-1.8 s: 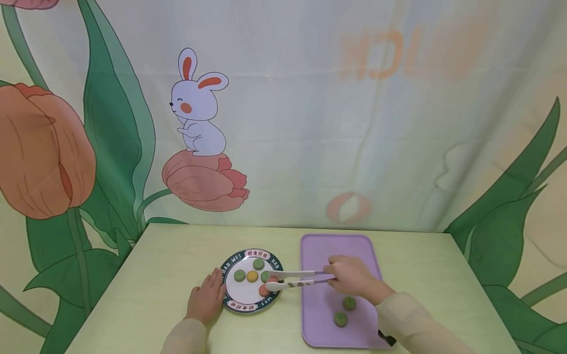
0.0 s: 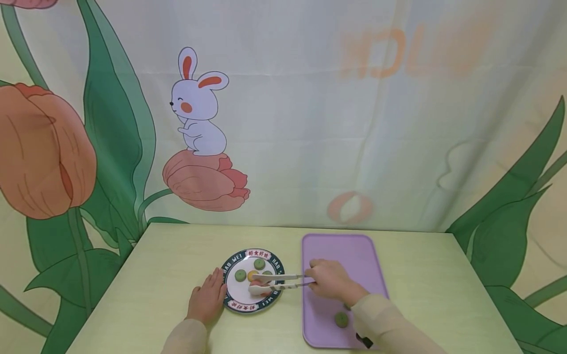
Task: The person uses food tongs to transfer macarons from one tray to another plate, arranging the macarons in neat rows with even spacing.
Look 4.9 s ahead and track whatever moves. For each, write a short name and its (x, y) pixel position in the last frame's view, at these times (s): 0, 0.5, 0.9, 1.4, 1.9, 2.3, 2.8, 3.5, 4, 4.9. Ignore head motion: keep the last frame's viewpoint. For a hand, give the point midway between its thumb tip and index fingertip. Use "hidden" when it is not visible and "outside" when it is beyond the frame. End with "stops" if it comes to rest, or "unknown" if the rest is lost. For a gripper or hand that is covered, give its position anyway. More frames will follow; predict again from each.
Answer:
white food tongs: (283, 282) (281, 281) (280, 282) (282, 282) (285, 282) (291, 283) (298, 284) (308, 288) (315, 289) (329, 291)
right hand: (301, 270) (297, 268) (296, 268) (298, 268) (301, 268) (308, 268) (315, 271) (323, 274) (330, 276) (343, 279)

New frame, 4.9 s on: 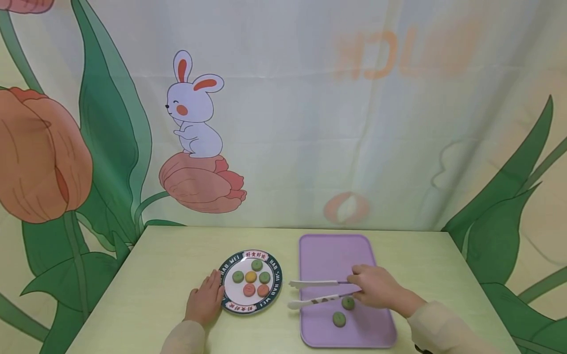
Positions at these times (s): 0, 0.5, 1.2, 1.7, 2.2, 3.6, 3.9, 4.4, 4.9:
white food tongs: (326, 291) (336, 294) (345, 300) (351, 305) (354, 306) (370, 309) stops
right hand: (340, 278) (349, 281) (358, 284) (363, 288) (367, 291) (381, 292) stops

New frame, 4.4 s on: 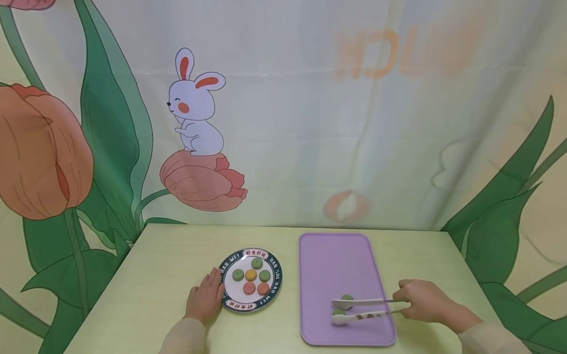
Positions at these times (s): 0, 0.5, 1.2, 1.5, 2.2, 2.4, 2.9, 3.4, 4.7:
white food tongs: (371, 309) (369, 308) (363, 298) (360, 295) (348, 284) (342, 282) (333, 278) (323, 276) (294, 277)
green macaron: (338, 314) (335, 310) (331, 300) (327, 295) (314, 285) (309, 283) (301, 280) (292, 278) (265, 280)
right hand: (379, 292) (381, 294) (376, 287) (371, 283) (359, 274) (355, 273) (348, 268) (338, 266) (311, 264)

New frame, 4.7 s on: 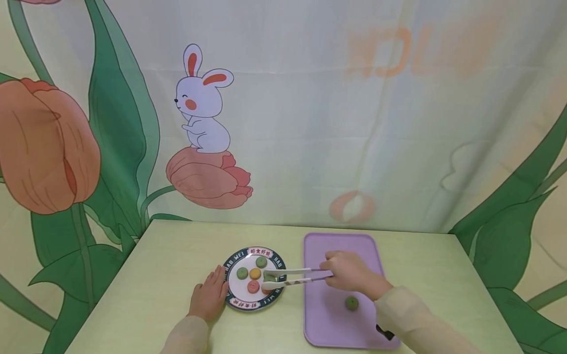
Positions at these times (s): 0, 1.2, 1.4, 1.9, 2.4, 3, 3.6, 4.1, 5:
white food tongs: (299, 277) (277, 278) (275, 278) (269, 280) (267, 280) (265, 282) (267, 283) (274, 282) (290, 285)
green macaron: (269, 279) (250, 281) (247, 281) (243, 282) (242, 283) stops
right hand: (316, 265) (297, 267) (295, 268) (289, 269) (286, 269) (285, 270) (286, 269) (296, 270) (309, 270)

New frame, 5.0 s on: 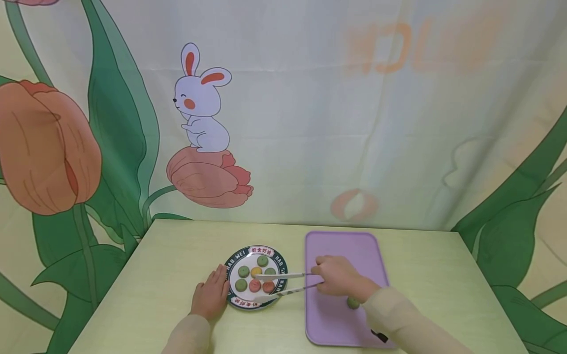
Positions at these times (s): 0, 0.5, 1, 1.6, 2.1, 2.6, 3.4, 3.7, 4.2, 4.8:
white food tongs: (291, 284) (301, 289) (309, 290) (322, 291) (333, 291) (346, 290) (366, 294) (371, 295) (378, 296) (383, 299)
right hand: (309, 269) (319, 274) (327, 276) (339, 277) (348, 277) (360, 277) (374, 281) (380, 284) (385, 286) (391, 288)

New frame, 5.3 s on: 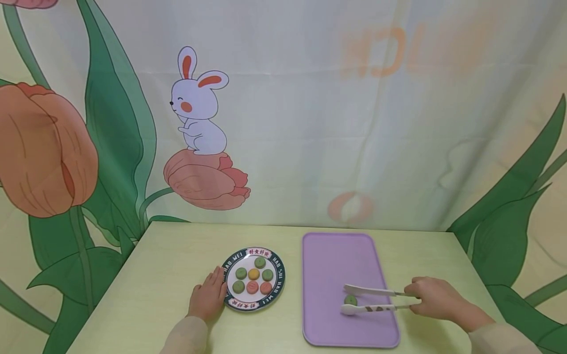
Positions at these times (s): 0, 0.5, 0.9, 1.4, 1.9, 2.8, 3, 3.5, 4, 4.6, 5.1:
white food tongs: (381, 300) (383, 301) (382, 298) (381, 298) (379, 291) (359, 280) (354, 280) (340, 279) (328, 280) (311, 280) (296, 283)
green macaron: (350, 301) (351, 300) (350, 298) (350, 296) (347, 289) (327, 279) (322, 278) (308, 279) (297, 280) (281, 282) (268, 285)
right hand: (390, 291) (391, 290) (390, 289) (389, 287) (387, 282) (369, 273) (366, 272) (355, 270) (344, 270) (328, 269) (315, 271)

